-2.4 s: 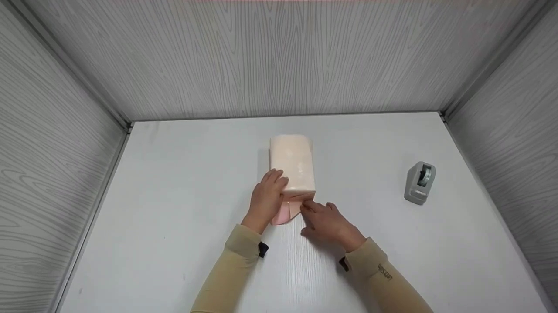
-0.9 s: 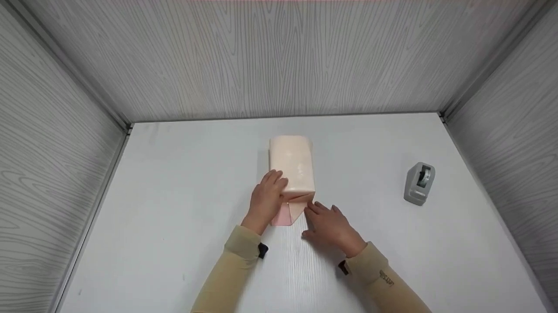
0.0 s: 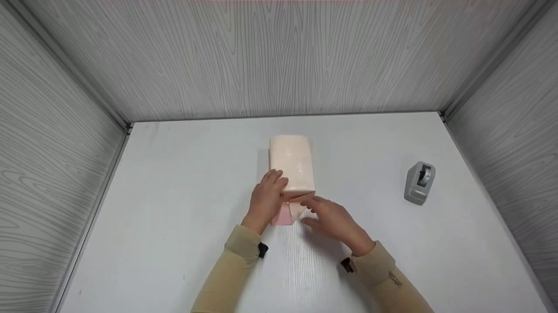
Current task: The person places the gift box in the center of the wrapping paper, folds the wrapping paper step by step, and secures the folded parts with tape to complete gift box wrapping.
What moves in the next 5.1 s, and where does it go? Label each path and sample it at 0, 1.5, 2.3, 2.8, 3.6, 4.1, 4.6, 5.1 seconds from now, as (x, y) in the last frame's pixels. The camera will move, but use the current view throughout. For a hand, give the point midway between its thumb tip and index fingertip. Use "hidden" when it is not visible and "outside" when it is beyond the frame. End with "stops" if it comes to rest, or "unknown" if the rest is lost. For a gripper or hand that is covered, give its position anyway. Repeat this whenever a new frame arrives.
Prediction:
left hand: (282, 183) (277, 183) (267, 194) (267, 198) (268, 203) (268, 208) stops
right hand: (297, 209) (300, 183) stops

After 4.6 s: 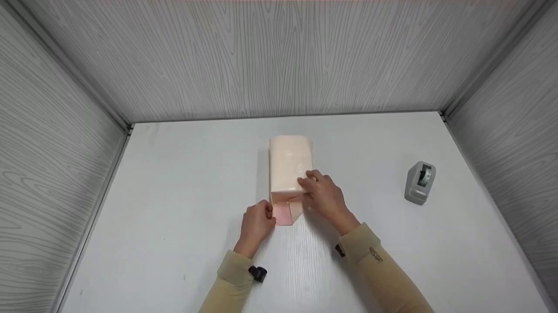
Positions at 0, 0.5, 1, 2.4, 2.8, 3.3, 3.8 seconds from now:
left hand: (269, 211) (268, 211) (270, 211) (283, 206) (285, 211) (288, 211) (289, 208)

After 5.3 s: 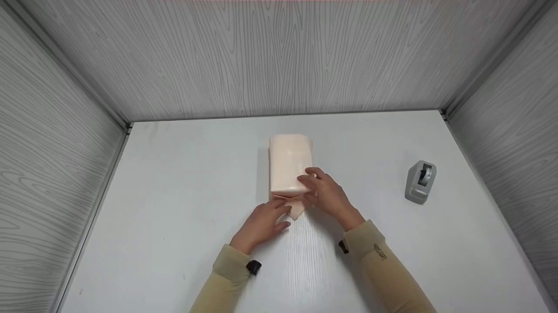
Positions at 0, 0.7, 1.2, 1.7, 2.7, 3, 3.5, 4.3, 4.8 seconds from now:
left hand: (287, 212) (287, 220) (291, 227) (290, 218) (290, 211) (290, 210) (290, 213) (294, 205) (296, 195)

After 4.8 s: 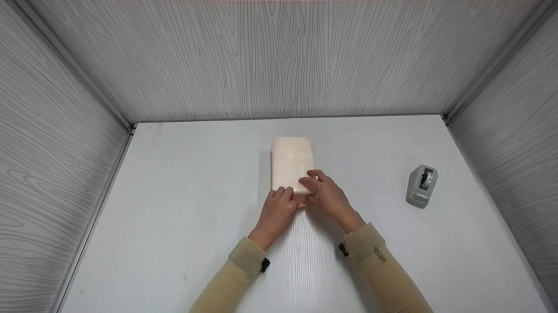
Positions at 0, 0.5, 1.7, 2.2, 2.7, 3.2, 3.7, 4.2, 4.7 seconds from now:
left hand: (298, 197) (294, 191) (281, 189) (280, 191) (282, 192) (282, 191) (284, 189) (288, 186) (288, 186)

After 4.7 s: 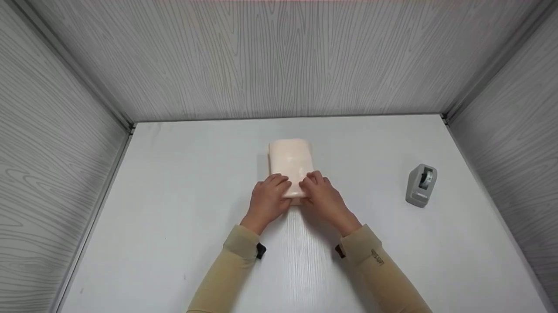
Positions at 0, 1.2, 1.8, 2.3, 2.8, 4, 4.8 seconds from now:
strip of clear tape: hidden hidden (427, 188) (425, 190) hidden (420, 200) (420, 199)
right hand: (298, 188) (422, 179) (425, 189) (422, 188) unknown

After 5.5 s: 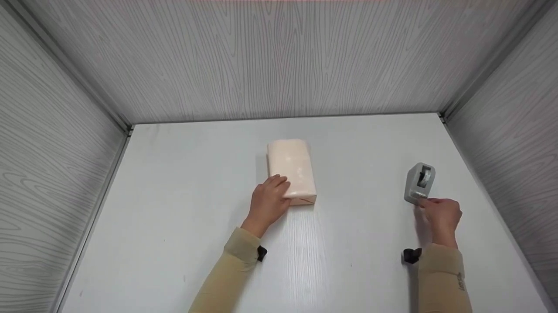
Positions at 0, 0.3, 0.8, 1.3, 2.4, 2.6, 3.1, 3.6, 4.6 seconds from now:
strip of clear tape: (418, 201) (419, 206) (394, 212) (344, 219) (298, 206) (297, 205) (296, 203) (296, 201) (295, 198)
right hand: (418, 199) (421, 200) (391, 202) (338, 207) (292, 203) stops

